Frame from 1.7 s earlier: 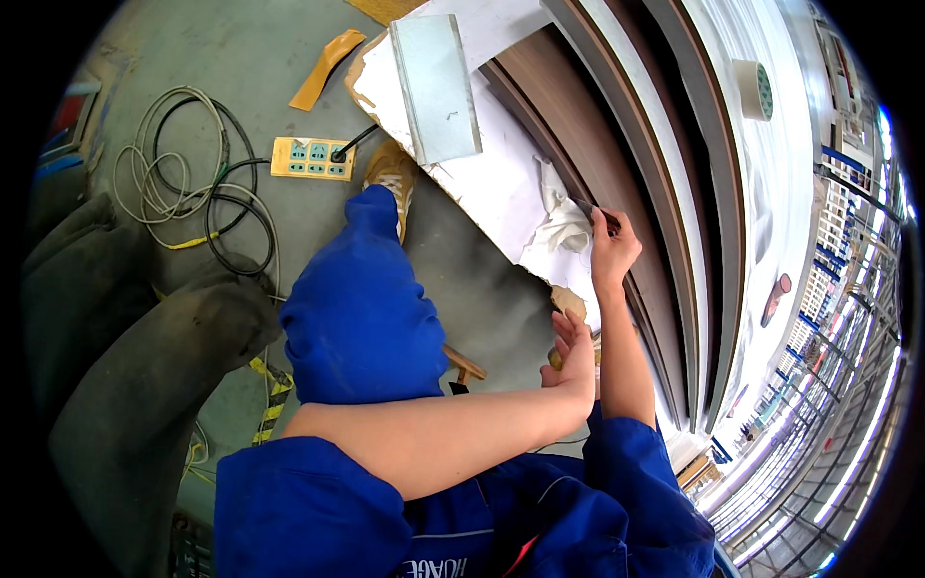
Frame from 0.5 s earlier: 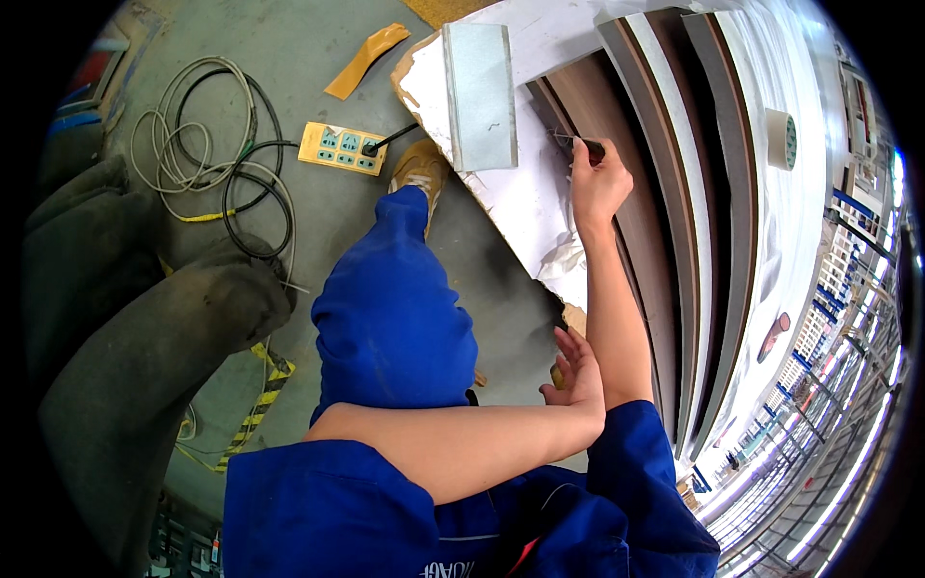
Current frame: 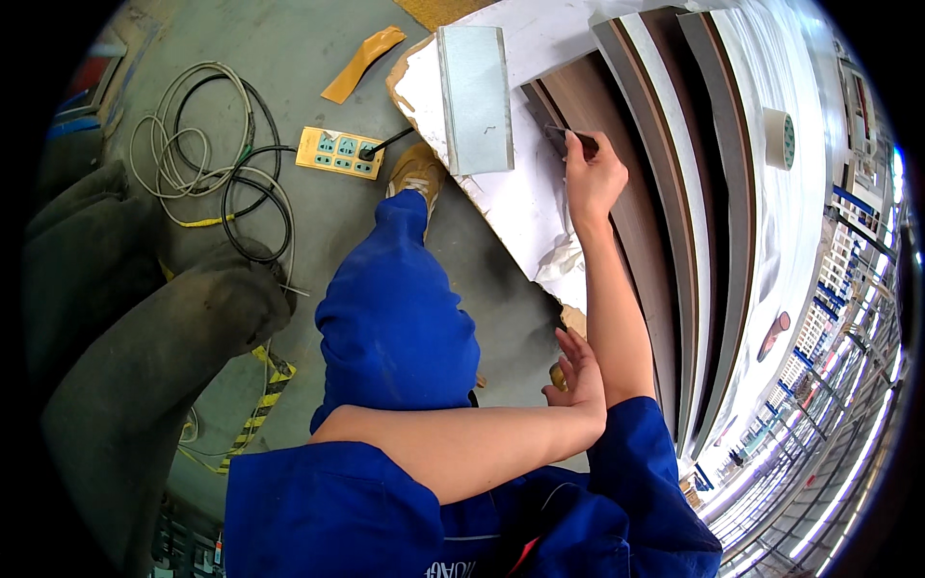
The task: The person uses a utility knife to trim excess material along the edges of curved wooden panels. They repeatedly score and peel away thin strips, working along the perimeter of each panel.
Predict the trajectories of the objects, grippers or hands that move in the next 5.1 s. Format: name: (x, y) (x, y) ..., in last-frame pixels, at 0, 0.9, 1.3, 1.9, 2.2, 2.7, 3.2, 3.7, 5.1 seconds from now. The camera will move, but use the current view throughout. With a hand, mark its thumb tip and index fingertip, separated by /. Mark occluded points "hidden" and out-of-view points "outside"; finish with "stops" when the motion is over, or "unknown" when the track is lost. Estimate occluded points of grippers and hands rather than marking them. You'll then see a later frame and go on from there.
black utility knife blade: (575, 137) (580, 143) (571, 129) (547, 88) (578, 105) (672, 415) (677, 470) (675, 476) (710, 491)
left hand: (541, 384)/(559, 355) (553, 377)/(567, 352) (552, 378)/(568, 353) (545, 370)/(561, 349) (560, 366)/(560, 342) (570, 99)/(567, 97) (541, 48)/(532, 49) (559, 85)/(549, 89) (614, 221)/(596, 235)
right hand: (570, 134)/(576, 138) (576, 141)/(583, 144) (569, 126)/(577, 130) (545, 78)/(554, 83) (591, 111)/(598, 108) (669, 415)/(673, 415) (670, 465)/(680, 468) (670, 469)/(679, 472) (710, 490)/(711, 491)

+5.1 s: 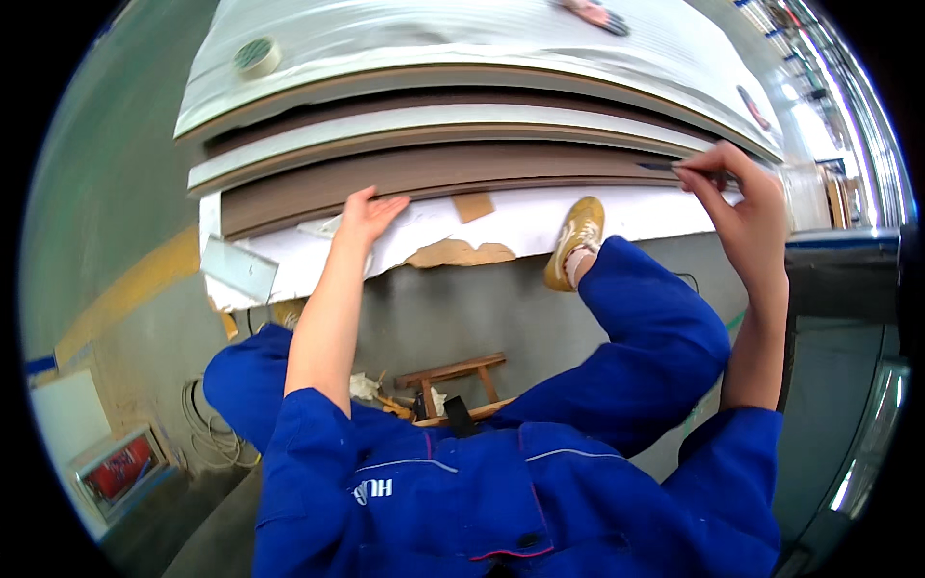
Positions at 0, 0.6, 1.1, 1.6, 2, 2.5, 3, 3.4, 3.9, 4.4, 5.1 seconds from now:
black utility knife blade: (682, 171) (591, 260) (619, 227) (663, 187) (652, 185) (658, 182) (649, 182) (636, 182) (614, 182) (585, 180) (519, 177)
left hand: (368, 184)/(392, 198) (408, 188)/(435, 203) (479, 185)/(490, 201) (576, 175)/(580, 190) (489, 278)/(477, 269) (465, 348)/(453, 342) (498, 321)/(489, 310) (502, 320)/(493, 308) (507, 323)/(496, 309) (514, 328)/(502, 313) (531, 331)/(519, 318)
right hand: (678, 170)/(685, 168) (597, 266)/(600, 259) (625, 228)/(618, 216) (661, 187)/(663, 185) (649, 188)/(652, 185) (654, 185)/(657, 182) (646, 185)/(648, 183) (632, 185)/(633, 182) (610, 183)/(613, 180) (581, 182)/(583, 179) (517, 179)/(520, 174)

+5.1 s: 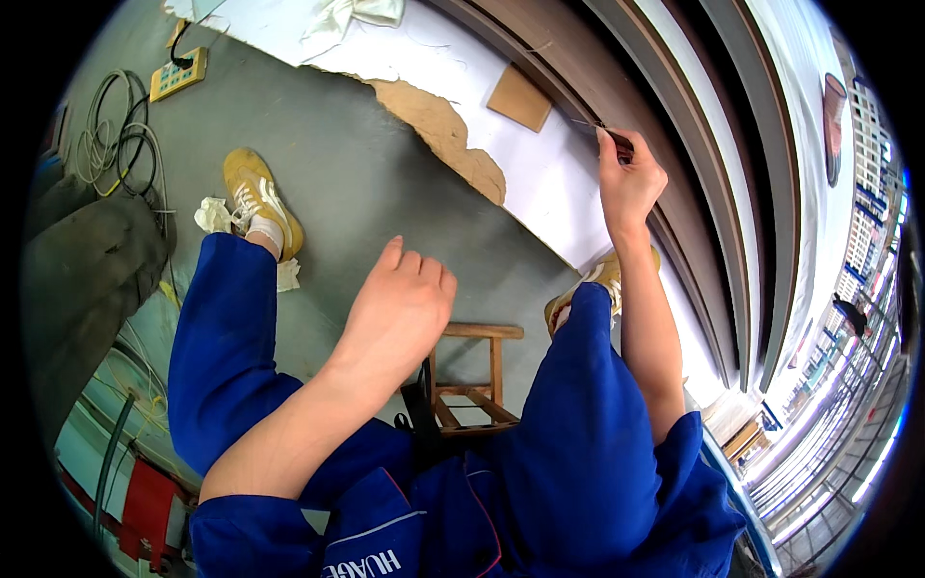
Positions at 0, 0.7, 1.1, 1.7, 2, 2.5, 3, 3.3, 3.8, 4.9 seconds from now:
black utility knife blade: (604, 133) (517, 22) (554, 142) (597, 198) (600, 193) hidden hidden hidden hidden (563, 212)
left hand: (430, 306)/(432, 278) (434, 302)/(437, 282) (510, 191)/(466, 87) (450, 195)/(444, 192) (556, 194)/(529, 193) (507, 234)/(495, 234) (488, 261)/(491, 262) (481, 269)/(490, 269) (482, 277)/(491, 274) (533, 215)/(527, 233)
right hand: (600, 132)/(608, 133) (510, 26)/(520, 25) (549, 147)/(555, 138) (606, 197)/(598, 202) (620, 196)/(608, 205) (599, 162)/(632, 117) (596, 126)/(623, 87) (593, 129)/(619, 88) (590, 134)/(631, 88) (561, 215)/(538, 228)

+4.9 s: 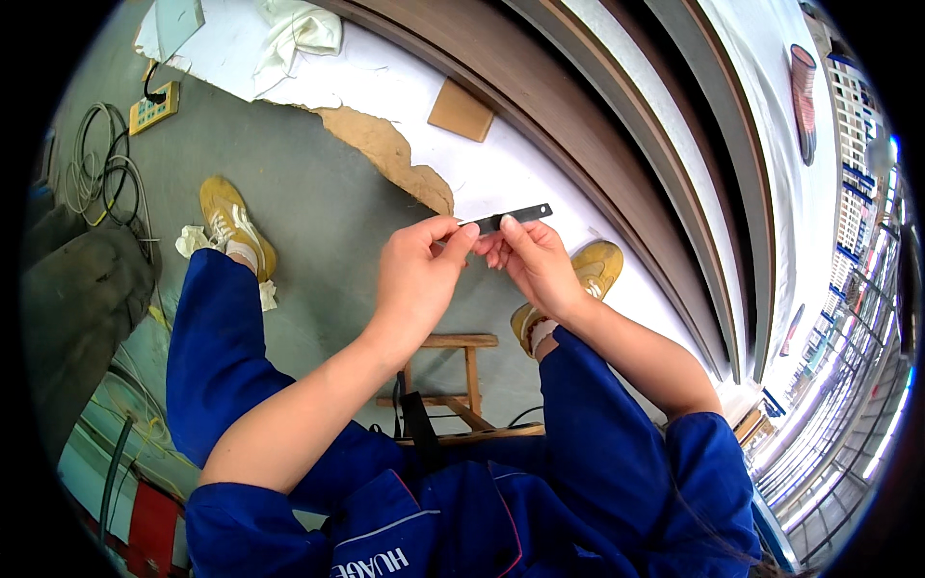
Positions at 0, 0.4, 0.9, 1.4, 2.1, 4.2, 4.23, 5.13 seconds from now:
black utility knife blade: (506, 220) (515, 154) (517, 144) (520, 145) (595, 181) (586, 163) (583, 161) (577, 157)
left hand: (472, 226)/(471, 244) (468, 247)/(477, 252) (481, 263)/(490, 276) (483, 264)/(492, 277) (489, 268)/(498, 280) (491, 274)/(501, 287) stops
right hand: (505, 223)/(484, 238) (502, 151)/(488, 174) (513, 131)/(487, 151) (514, 135)/(486, 154) (583, 181)/(586, 179) (572, 164)/(586, 171) (568, 160)/(582, 168) (563, 157)/(578, 162)

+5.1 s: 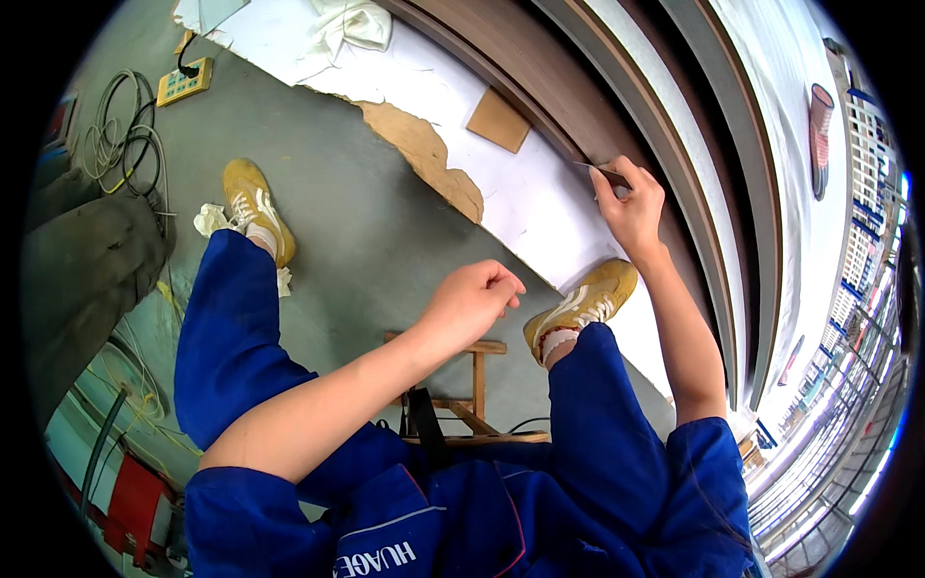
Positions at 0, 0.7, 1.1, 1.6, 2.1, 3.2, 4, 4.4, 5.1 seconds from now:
black utility knife blade: (604, 175) (518, 71) (468, 19) outside (539, 260) (661, 413) (547, 449) (512, 426) (562, 395)
blue corded heat gun: hidden hidden hidden hidden hidden hidden (549, 471) (527, 439) (547, 425)
left hand: (515, 283)/(519, 293) (512, 283)/(517, 293) (514, 283)/(520, 293) (500, 238)/(503, 245) (522, 300)/(517, 258) (466, 428)/(472, 419) outside (566, 496)/(577, 482) (401, 430)/(397, 417)
right hand: (592, 174)/(605, 180) (507, 70)/(524, 73) (452, 22)/(466, 10) outside/(432, 0) (535, 265)/(543, 272) (665, 417)/(660, 410) (549, 451)/(545, 449) (516, 426)/(510, 427) (565, 397)/(558, 395)

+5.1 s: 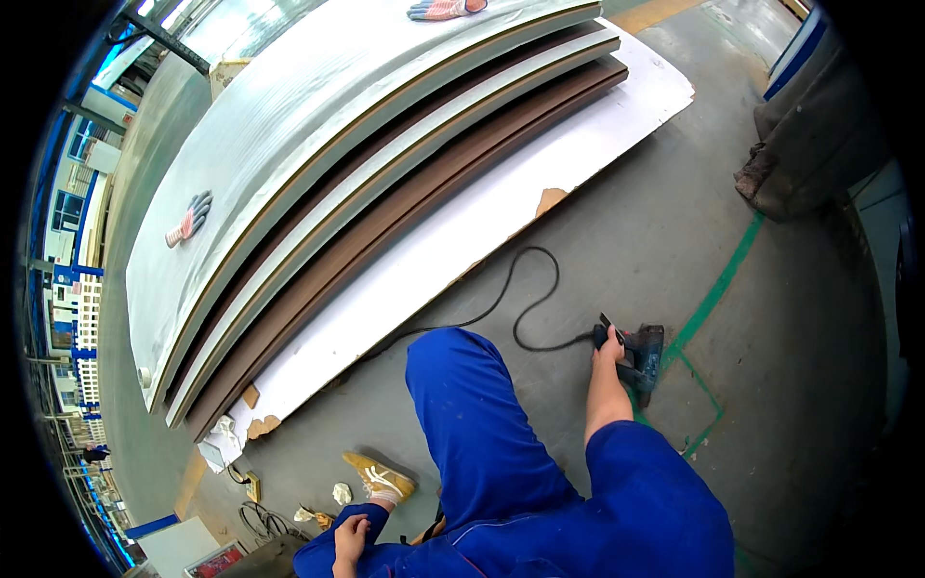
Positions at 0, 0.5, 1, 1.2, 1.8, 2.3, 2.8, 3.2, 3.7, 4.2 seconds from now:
black utility knife blade: (610, 327) (498, 303) (570, 357) (594, 375) (695, 293) (758, 383) (721, 346) (683, 325) (602, 284) (608, 385)
blue corded heat gun: (642, 357) (551, 278) (538, 281) stops
small wooden folding stool: (429, 529) (429, 529) (448, 500) (460, 490) (496, 462) (535, 443) (517, 442) (510, 450) stops
left hand: (363, 521)/(365, 517) (378, 517)/(377, 513) (437, 503)/(435, 500) (458, 491)/(457, 487) (481, 470)/(475, 467) (527, 468)/(512, 454) (500, 472)/(491, 462) (315, 489)/(318, 479) (373, 299)/(361, 266) (365, 307)/(355, 278)
right hand: (612, 324)/(612, 329) (497, 302)/(506, 291) (563, 360)/(560, 364) (599, 370)/(594, 374) (704, 293)/(689, 291) (755, 387)/(759, 383) (725, 347)/(733, 346) (739, 282)/(729, 296) (611, 266)/(602, 285) (621, 376)/(604, 388)

